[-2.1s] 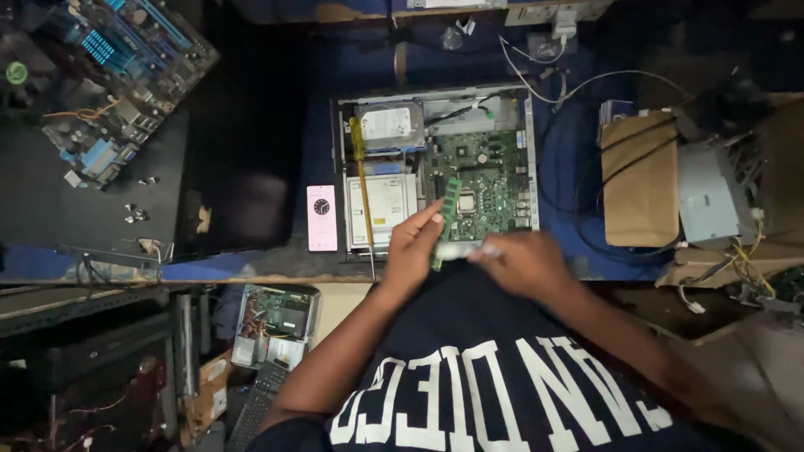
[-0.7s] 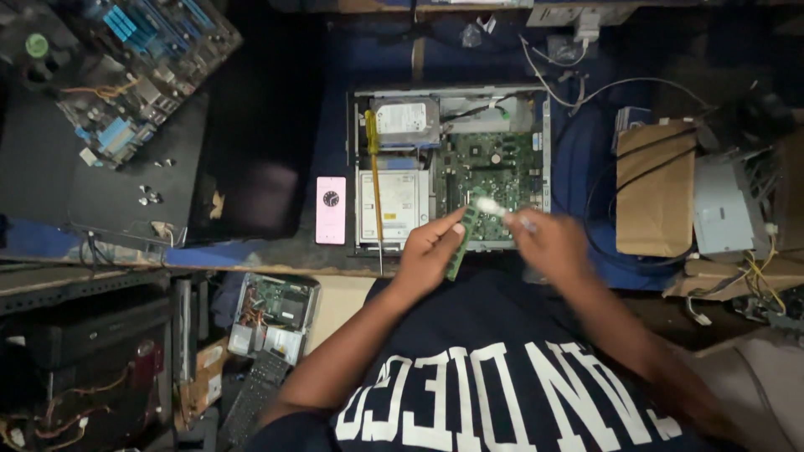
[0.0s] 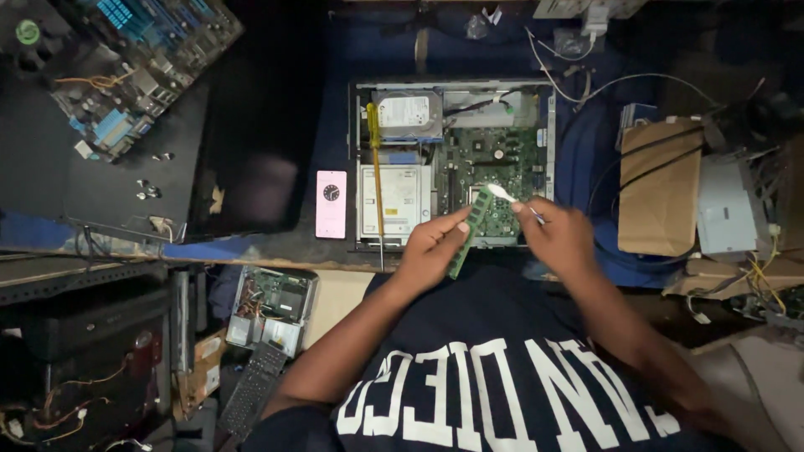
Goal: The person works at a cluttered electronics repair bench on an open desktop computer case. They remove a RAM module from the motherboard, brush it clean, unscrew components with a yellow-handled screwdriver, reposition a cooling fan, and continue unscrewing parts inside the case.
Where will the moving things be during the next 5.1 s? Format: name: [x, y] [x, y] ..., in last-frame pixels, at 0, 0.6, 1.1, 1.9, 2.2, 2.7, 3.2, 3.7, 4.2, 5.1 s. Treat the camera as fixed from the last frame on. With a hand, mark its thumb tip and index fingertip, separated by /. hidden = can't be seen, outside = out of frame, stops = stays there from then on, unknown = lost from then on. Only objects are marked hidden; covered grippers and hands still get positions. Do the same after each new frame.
green RAM module: [469, 234] [468, 236] [468, 232] [449, 228] [461, 218] [465, 215] [464, 212] [465, 224] [468, 220] [462, 207]
white toothbrush: [521, 205] [520, 209] [497, 244] [516, 211] [518, 219] [501, 223] [497, 223] [512, 212] [499, 243] [485, 239]
left hand: [464, 230]/[472, 210] [463, 232]/[473, 212] [461, 230]/[472, 210] [444, 206]/[466, 211] [463, 213]/[471, 214] [464, 209]/[469, 212] [461, 209]/[464, 215] [460, 217]/[465, 217] [465, 216]/[465, 223] [459, 207]/[457, 216]
right hand: [511, 214]/[521, 227] [512, 218]/[522, 231] [497, 240]/[503, 240] [517, 214]/[519, 235] [515, 222]/[518, 235] [499, 226]/[508, 231] [496, 223]/[506, 227] [505, 218]/[515, 231] [496, 241]/[512, 247] [489, 237]/[504, 241]

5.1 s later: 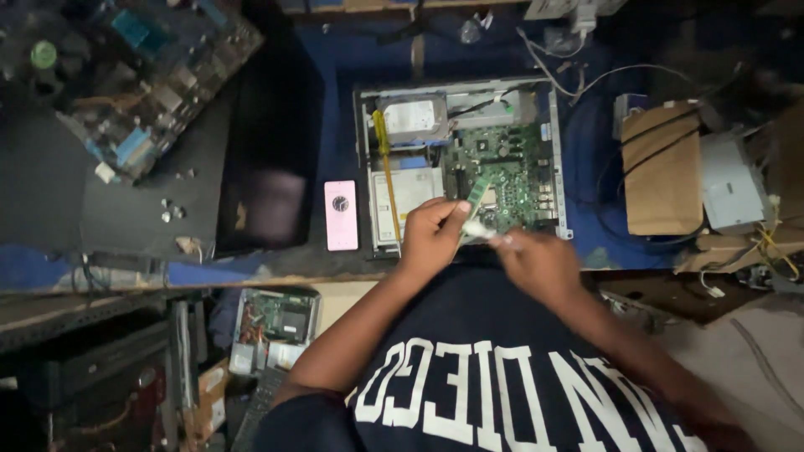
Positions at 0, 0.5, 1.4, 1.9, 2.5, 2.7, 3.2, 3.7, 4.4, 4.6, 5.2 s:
green RAM module: [471, 207] [473, 225] [472, 216] [470, 212] [469, 212] [474, 225] [470, 214] [474, 231] [466, 221] [473, 233] [473, 206]
white toothbrush: [495, 237] [517, 206] [506, 223] [496, 237] [499, 226] [520, 204] [497, 235] [519, 211] [496, 236] [539, 192] [569, 218]
left hand: [468, 207]/[467, 217] [471, 210]/[464, 224] [472, 207]/[470, 218] [471, 204]/[467, 219] [468, 205]/[464, 219] [472, 209]/[472, 218] [471, 206]/[466, 220] [476, 210]/[471, 222] [469, 209]/[461, 223] [473, 221]/[466, 233] [459, 229]/[474, 204]
right hand: [498, 234]/[513, 237] [514, 215]/[522, 231] [507, 229]/[514, 237] [503, 234]/[512, 239] [504, 230]/[512, 235] [515, 214]/[525, 231] [502, 232]/[513, 239] [518, 221]/[523, 232] [496, 239]/[510, 248] [541, 200]/[541, 205] [566, 217]/[569, 212]

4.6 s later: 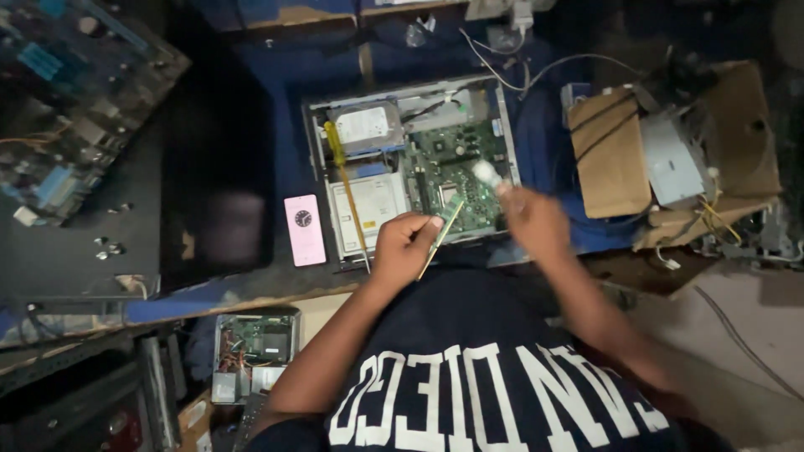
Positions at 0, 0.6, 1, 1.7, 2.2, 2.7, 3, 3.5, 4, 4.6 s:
green RAM module: [441, 234] [439, 207] [433, 213] [456, 219] [450, 197] [443, 197] stops
white toothbrush: [501, 186] [535, 208] [540, 213] hidden hidden hidden hidden hidden hidden hidden
open desktop computer case: [415, 169] [415, 169] [415, 169] [415, 169] [424, 162] [426, 158] [429, 157] stops
left hand: [439, 222]/[434, 235] [428, 231]/[440, 205] [436, 224]/[432, 194] [454, 219]/[442, 187] [367, 202]/[358, 187] [365, 204]/[349, 192] [367, 206]/[353, 195] stops
right hand: [504, 194]/[505, 199] [531, 208]/[534, 202] [544, 211]/[543, 207] [466, 230]/[458, 207] [443, 199]/[445, 181] [437, 197]/[435, 165] [439, 197]/[431, 164] [444, 191]/[433, 163] stops

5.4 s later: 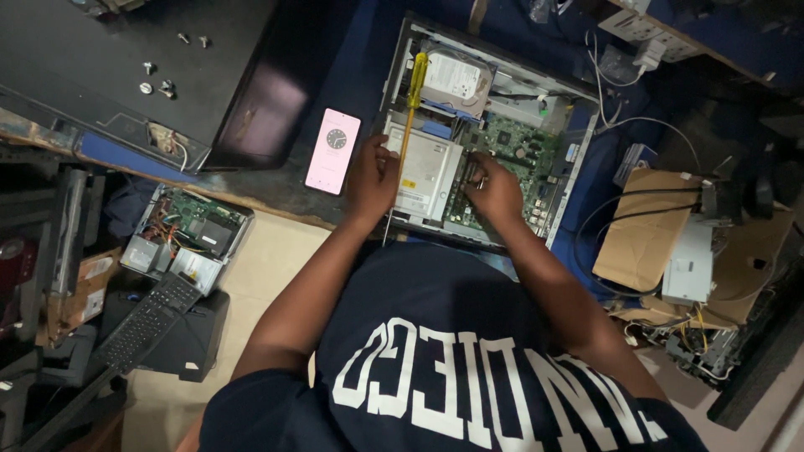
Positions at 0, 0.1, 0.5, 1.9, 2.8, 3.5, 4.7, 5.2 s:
green RAM module: [462, 186] [463, 186] [463, 186] hidden hidden [485, 124] stops
open desktop computer case: [484, 138] [484, 138] [483, 138] [469, 151] [469, 151] [465, 144] [484, 88] [477, 79]
left hand: [394, 155]/[386, 135] [395, 155]/[386, 135] [395, 155]/[385, 133] [448, 193]/[450, 181] [450, 189]/[456, 175] [401, 230]/[419, 209] [409, 157]/[420, 151] [393, 157]/[412, 139]
right hand: [462, 186]/[470, 146] [461, 185]/[471, 145] [463, 178]/[462, 151] [451, 169]/[466, 142] [455, 154]/[472, 159] [470, 236]/[486, 228] [472, 187]/[481, 176] [594, 198]/[605, 204]

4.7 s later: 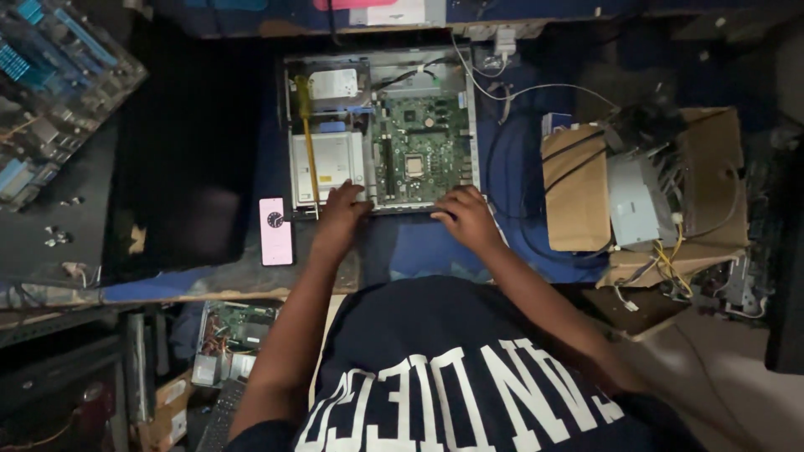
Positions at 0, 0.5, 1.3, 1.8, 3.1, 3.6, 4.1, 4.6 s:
yellow-handled screwdriver: [308, 141] [308, 141] [305, 132] [306, 130] [369, 230] [457, 240] [474, 233] [476, 233]
gray power supply with fan grille and wires: [638, 198] [638, 198] [645, 215] [681, 272] [400, 248] [400, 248] [412, 252] [412, 252]
left hand: [367, 210]/[375, 201] [354, 215]/[363, 194] [318, 184]/[305, 165] [316, 174]/[310, 168] [360, 286]/[358, 292] [422, 271]/[416, 260] [455, 233]/[460, 222] [460, 234]/[467, 223]
right hand: [428, 213]/[431, 201] [538, 178]/[551, 179] [630, 217]/[678, 222] [662, 283]/[702, 271] [412, 270]/[400, 215] [475, 238]/[479, 211] [479, 240]/[503, 221] [483, 237]/[505, 218]

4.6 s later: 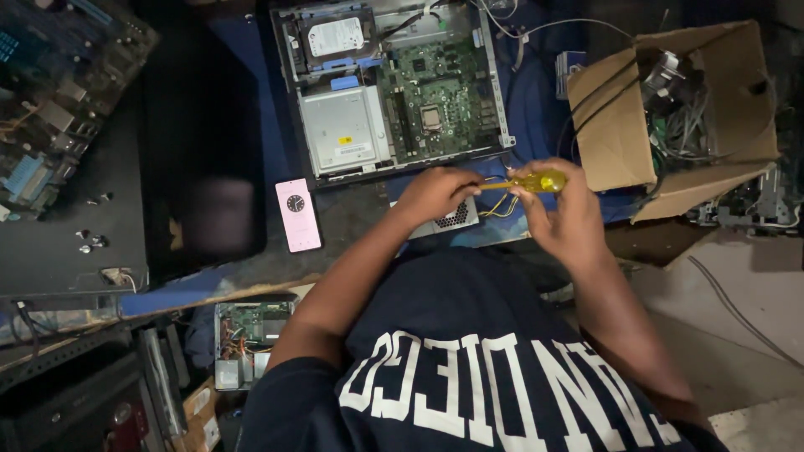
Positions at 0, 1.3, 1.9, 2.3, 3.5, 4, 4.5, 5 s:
yellow-handled screwdriver: [513, 185] [499, 178] [526, 173] [506, 179] [510, 175] [508, 167] [505, 163] [509, 170]
left hand: [481, 193]/[485, 181] [489, 184]/[490, 178] [498, 189]/[501, 177] [491, 189]/[488, 175] [492, 185]/[487, 170] [491, 183]/[498, 166] stops
right hand: [517, 188]/[541, 164] [523, 144]/[530, 178] [538, 129]/[530, 179] [503, 194]/[517, 163] [499, 186]/[523, 161] [500, 179]/[537, 156] [546, 142]/[519, 148] [558, 120]/[526, 157]

